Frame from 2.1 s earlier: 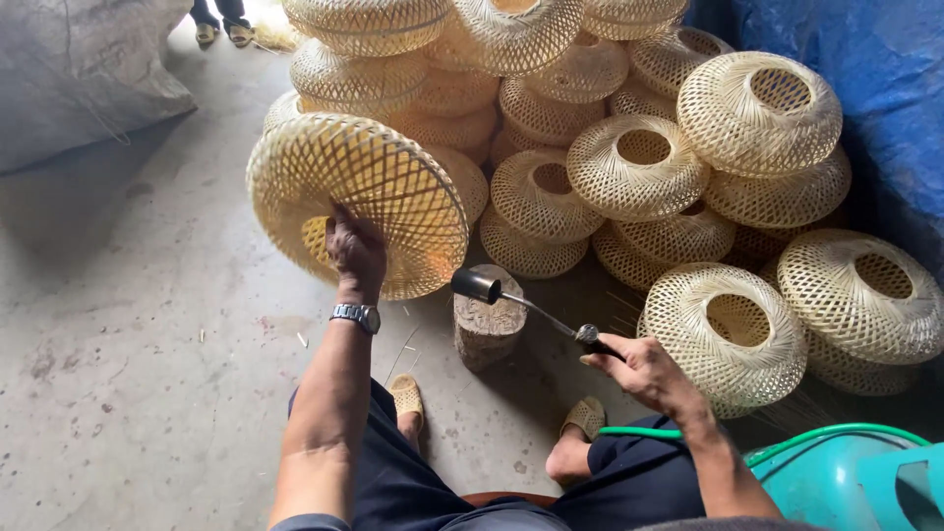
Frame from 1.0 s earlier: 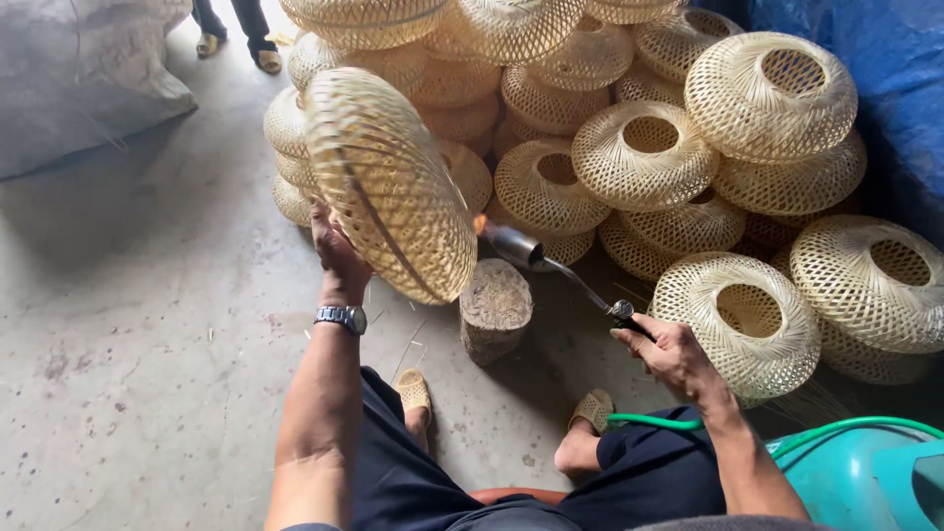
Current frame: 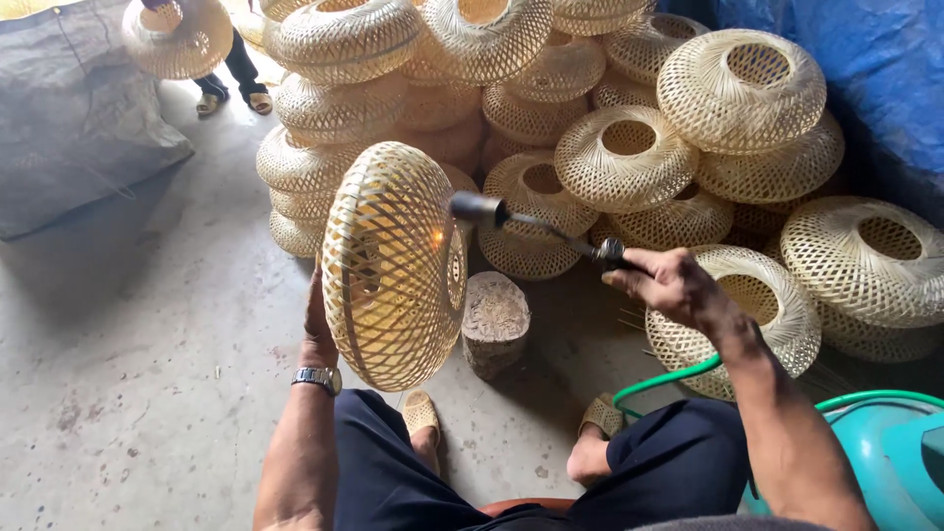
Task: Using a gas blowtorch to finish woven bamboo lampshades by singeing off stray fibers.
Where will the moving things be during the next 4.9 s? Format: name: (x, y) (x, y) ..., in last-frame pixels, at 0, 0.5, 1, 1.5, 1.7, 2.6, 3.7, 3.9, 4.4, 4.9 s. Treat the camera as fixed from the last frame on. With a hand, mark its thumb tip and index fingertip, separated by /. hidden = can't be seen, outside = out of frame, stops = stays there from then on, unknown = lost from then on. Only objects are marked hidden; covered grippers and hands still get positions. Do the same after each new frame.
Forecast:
gas blowtorch: (558, 233) (584, 210) (631, 205) (668, 211) (681, 206) (650, 244) (605, 222) (600, 255) (609, 231) (589, 208)
woven bamboo lampshade: (394, 265) (411, 293) (421, 312) (425, 322) (431, 313) (419, 289) (417, 271) (419, 272) (409, 277) (432, 283)
left hand: (318, 266)/(352, 252) (351, 273)/(369, 253) (360, 277)/(391, 268) (340, 301)/(371, 297) (340, 303)/(370, 298) (348, 363)/(377, 350) (377, 321)/(401, 307) (372, 322)/(397, 307) (366, 324)/(392, 307) (367, 313)/(392, 295)
right hand: (617, 282)/(611, 276) (653, 253)/(645, 236) (709, 236)/(700, 234) (759, 242)/(745, 246) (768, 233)/(759, 246) (732, 267)/(718, 273) (664, 252)/(669, 256) (670, 271)/(658, 274) (669, 255)/(665, 261) (660, 231)/(655, 245)

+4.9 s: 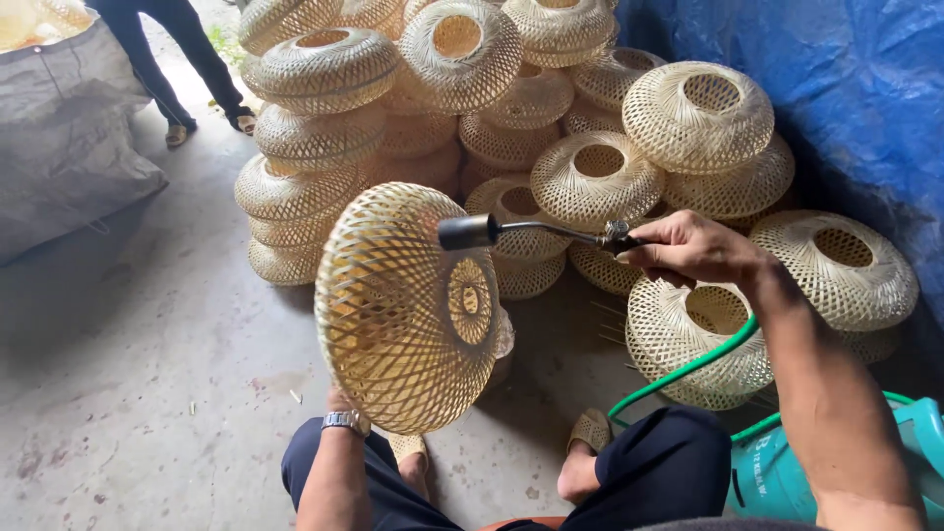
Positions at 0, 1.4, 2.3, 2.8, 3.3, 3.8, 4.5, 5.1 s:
gas blowtorch: (561, 230) (553, 312) (522, 233) (561, 272) (547, 195) (595, 249) (555, 281) (545, 276)
woven bamboo lampshade: (409, 307) (354, 300) (358, 295) (324, 293) (398, 312) (353, 303) (328, 271) (329, 262)
left hand: (343, 341)/(368, 321) (297, 343)/(320, 312) (333, 337)/(359, 313) (321, 338)/(350, 317) (325, 348)/(351, 333) (314, 340)/(338, 314) (298, 329)/(309, 290) (278, 314)/(297, 268)
right hand: (629, 252)/(625, 265) (617, 326)/(622, 332) (579, 271)/(580, 278) (617, 301)/(614, 310) (614, 212)/(602, 218) (651, 272)/(657, 290) (606, 301)/(605, 310) (604, 305)/(615, 318)

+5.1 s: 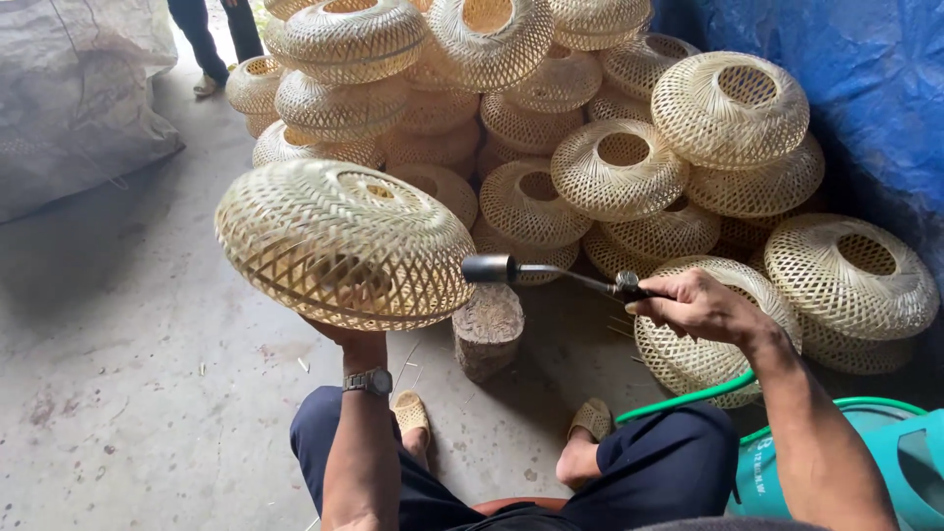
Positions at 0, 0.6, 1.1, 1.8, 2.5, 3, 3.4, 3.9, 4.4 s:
gas blowtorch: (572, 274) (584, 253) (618, 218) (556, 230) (552, 328) (543, 331) (557, 331) (609, 284) (575, 253)
woven bamboo lampshade: (347, 245) (373, 221) (371, 253) (377, 263) (335, 286) (360, 252) (369, 242) (418, 339) (375, 316)
left hand: (292, 296)/(313, 249) (327, 259)/(326, 237) (396, 317)/(362, 305) (383, 255)/(378, 272) (311, 255)/(315, 255) (292, 269)/(309, 252) (325, 272)/(326, 256) (336, 305)/(377, 287) (437, 368)/(408, 330)
right hand: (634, 310)/(644, 324) (651, 296)/(650, 310) (687, 263)/(673, 267) (612, 284)/(618, 270) (606, 365)/(601, 360) (590, 375)/(585, 370) (601, 362)/(608, 376) (655, 311)/(661, 328) (635, 277)/(634, 290)

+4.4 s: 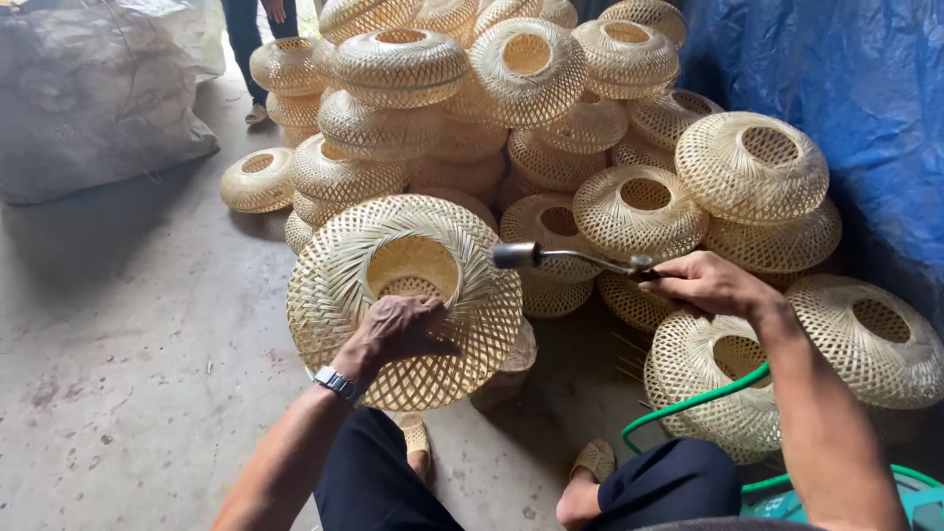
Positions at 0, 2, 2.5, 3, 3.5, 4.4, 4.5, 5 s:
gas blowtorch: (593, 260) (572, 190) (628, 219) (659, 222) (665, 224) (654, 222) (644, 217) (580, 247)
woven bamboo lampshade: (640, 214) (640, 214) (640, 214) (640, 214) (603, 177) (516, 238) (490, 254) (477, 288)
left hand: (458, 354)/(432, 318) (201, 511)/(158, 504) (474, 302)/(474, 280) (593, 254)/(593, 220) (618, 223)/(617, 179) (527, 292)/(531, 247) (507, 308)/(508, 262) (482, 348)/(489, 294)
right hand: (647, 284)/(645, 298) (595, 238)/(603, 235) (627, 265)/(635, 263) (644, 265)/(647, 277) (650, 259)/(654, 264) (646, 258)/(650, 268) (639, 251)/(644, 260) (614, 276)/(621, 274)

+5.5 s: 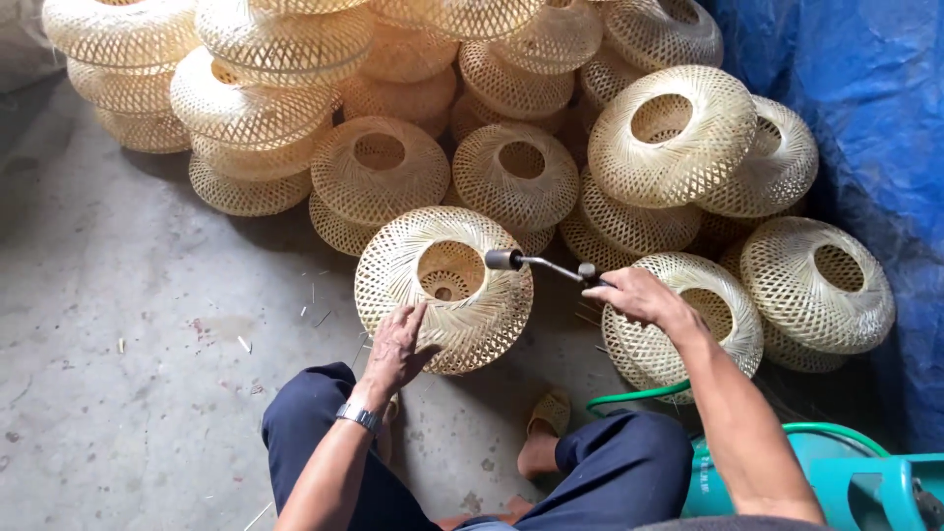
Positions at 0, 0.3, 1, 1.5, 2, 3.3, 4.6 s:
gas blowtorch: (553, 265) (548, 245) (493, 206) (489, 196) (431, 228) (491, 371) (592, 305)
left hand: (439, 352)/(422, 300) (428, 350)/(403, 302) (431, 353)/(400, 303) (427, 349)/(399, 304) (415, 337)/(388, 301) (348, 320)/(325, 294) (414, 333)/(398, 299)
right hand: (590, 292)/(612, 297) (580, 269)/(603, 273) (522, 217)/(553, 219) (503, 209)/(514, 198) (449, 245)/(476, 235) (540, 400)/(560, 390) (631, 339)/(644, 357)

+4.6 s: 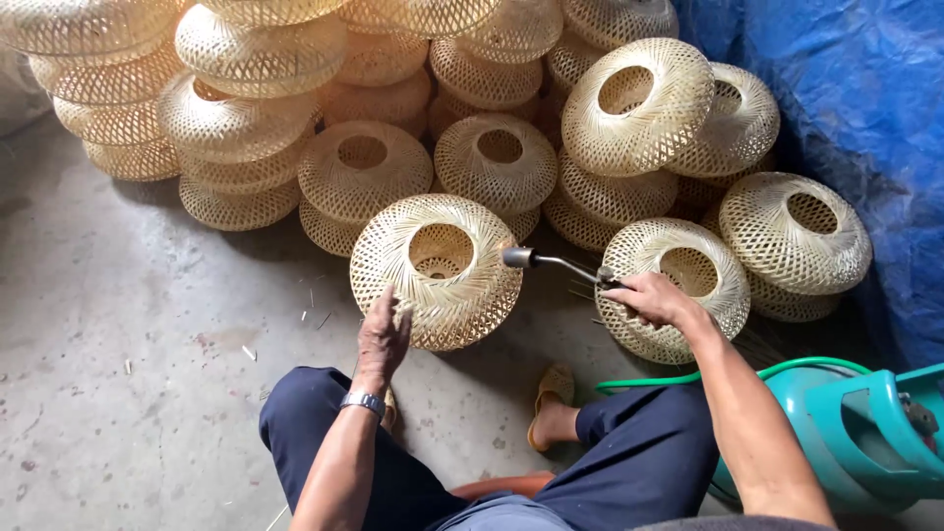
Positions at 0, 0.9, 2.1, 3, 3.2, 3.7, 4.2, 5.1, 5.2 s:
gas blowtorch: (569, 265) (520, 201) (441, 274) (462, 263) (469, 263) (465, 267) (457, 276) (469, 262) (452, 272)
woven bamboo lampshade: (437, 271) (428, 268) (423, 276) (434, 285) (439, 276) (429, 286) stops
left hand: (407, 311)/(389, 282) (448, 325)/(435, 267) (439, 300)/(427, 284) (459, 319)/(447, 289) (446, 335)/(445, 277) (440, 338)/(429, 294) (446, 321)/(438, 295) (449, 338)/(442, 290) (455, 335)/(443, 295)
right hand: (608, 291)/(623, 307) (540, 213)/(564, 224) (463, 306)/(470, 300) (476, 298)/(487, 293) (482, 298)/(493, 294) (479, 298)/(489, 294) (480, 303)/(490, 298) (489, 294)/(499, 288) (482, 298)/(490, 290)

